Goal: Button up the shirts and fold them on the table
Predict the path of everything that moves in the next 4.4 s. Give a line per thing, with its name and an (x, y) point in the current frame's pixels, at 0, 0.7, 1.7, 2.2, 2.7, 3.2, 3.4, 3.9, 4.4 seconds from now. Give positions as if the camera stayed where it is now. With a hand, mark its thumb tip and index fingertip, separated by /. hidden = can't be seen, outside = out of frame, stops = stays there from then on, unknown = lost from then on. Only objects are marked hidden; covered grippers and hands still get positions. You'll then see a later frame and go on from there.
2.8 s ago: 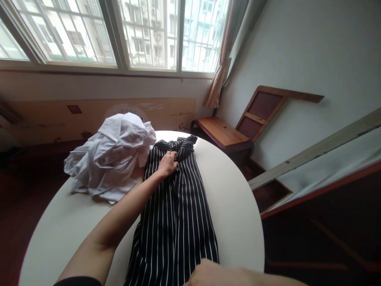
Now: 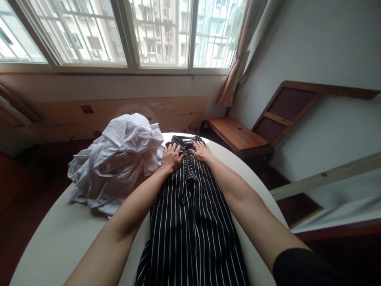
black shirt with white stripes: (189, 213) (194, 232) (194, 260) (193, 238) (192, 223) (191, 226) (191, 231) (192, 217) (189, 227)
left hand: (186, 155)/(180, 146) (183, 241)/(189, 204) outside unknown
right hand: (189, 149)/(194, 142) (185, 173)/(182, 161) outside unknown

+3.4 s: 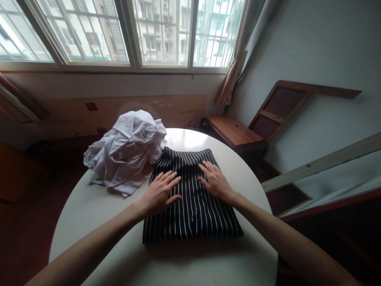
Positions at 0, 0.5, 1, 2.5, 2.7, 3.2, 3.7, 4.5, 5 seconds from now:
black shirt with white stripes: (189, 195) (191, 191) (189, 192) (218, 157) (217, 158) (232, 171) stops
white button-up shirt: (131, 145) (131, 145) (131, 145) (131, 145) (131, 145) (146, 141) (171, 183) (191, 214) (188, 238)
left hand: (181, 195)/(182, 177) (180, 165)/(175, 156) (175, 233)/(180, 201) (194, 169)/(193, 155) (157, 140)/(149, 132) (164, 136)/(166, 137) (170, 179)/(170, 166) (143, 183)/(138, 183) (157, 196)/(157, 199)
right hand: (197, 177)/(197, 164) (203, 161)/(207, 153) (199, 230)/(194, 198) (208, 167)/(210, 158) (208, 166)/(211, 159) (213, 162)/(213, 158) (195, 176)/(193, 174) (225, 189)/(217, 184) (209, 199)/(208, 197)

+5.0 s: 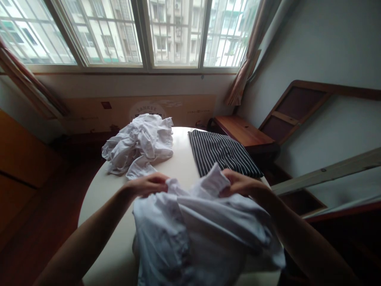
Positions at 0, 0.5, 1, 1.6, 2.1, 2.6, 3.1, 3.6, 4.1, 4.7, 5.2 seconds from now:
white button-up shirt: (196, 226) (184, 191) (178, 174) (172, 174) (175, 161) (174, 163) (178, 170) (194, 200) (187, 198) (187, 198) (184, 198)

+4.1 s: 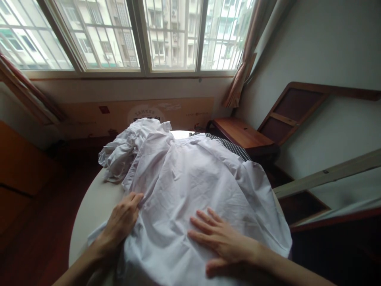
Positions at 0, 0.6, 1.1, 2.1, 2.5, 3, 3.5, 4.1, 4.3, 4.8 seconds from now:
left hand: (135, 206)/(144, 198) (161, 146)/(154, 136) (141, 151)/(142, 153) (139, 148)/(139, 151) (149, 159)/(150, 154) (144, 136)/(141, 140) (144, 134)/(140, 135) (174, 153)/(175, 151) (161, 162)/(159, 159) (162, 167)/(160, 169)
right hand: (210, 271)/(189, 232) (203, 142)/(212, 135) (220, 154)/(220, 152) (217, 143)/(219, 145) (215, 156)/(214, 152) (217, 134)/(219, 137) (217, 139)/(218, 139) (195, 156)/(193, 151) (218, 154)/(217, 147) (230, 168)/(229, 168)

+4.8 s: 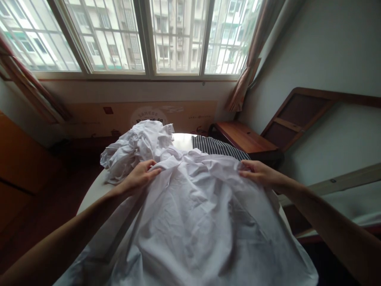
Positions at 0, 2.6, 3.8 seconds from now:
white button-up shirt: (190, 218) (188, 204) (189, 202)
right hand: (235, 175)/(233, 174) (195, 141)/(199, 136) (193, 156)/(194, 155)

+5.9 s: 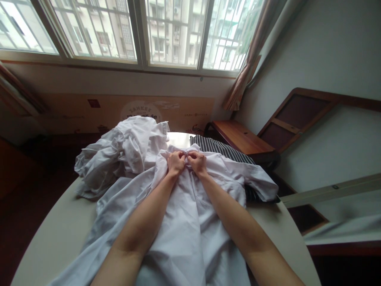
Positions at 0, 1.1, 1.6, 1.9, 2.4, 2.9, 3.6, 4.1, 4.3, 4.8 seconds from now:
white button-up shirt: (182, 214) (182, 215) (183, 217) (183, 216) (184, 216) (184, 216) (183, 215) (183, 218) (183, 221) (184, 229)
left hand: (185, 155)/(185, 156) (185, 155)/(185, 157) (185, 156)/(186, 158) (184, 154)/(185, 158) (185, 153)/(186, 156) (184, 152)/(185, 155) (183, 155)/(185, 154) (181, 150)/(183, 150) (181, 150)/(183, 149) (187, 179)/(181, 177)
right hand: (189, 157)/(186, 155) (188, 156)/(186, 154) (188, 157)/(185, 155) (188, 157)/(185, 156) (186, 156)/(185, 156) (187, 156)/(185, 155) (187, 154)/(187, 156) (187, 174)/(189, 164) (189, 183)/(192, 170) (185, 164)/(187, 162)

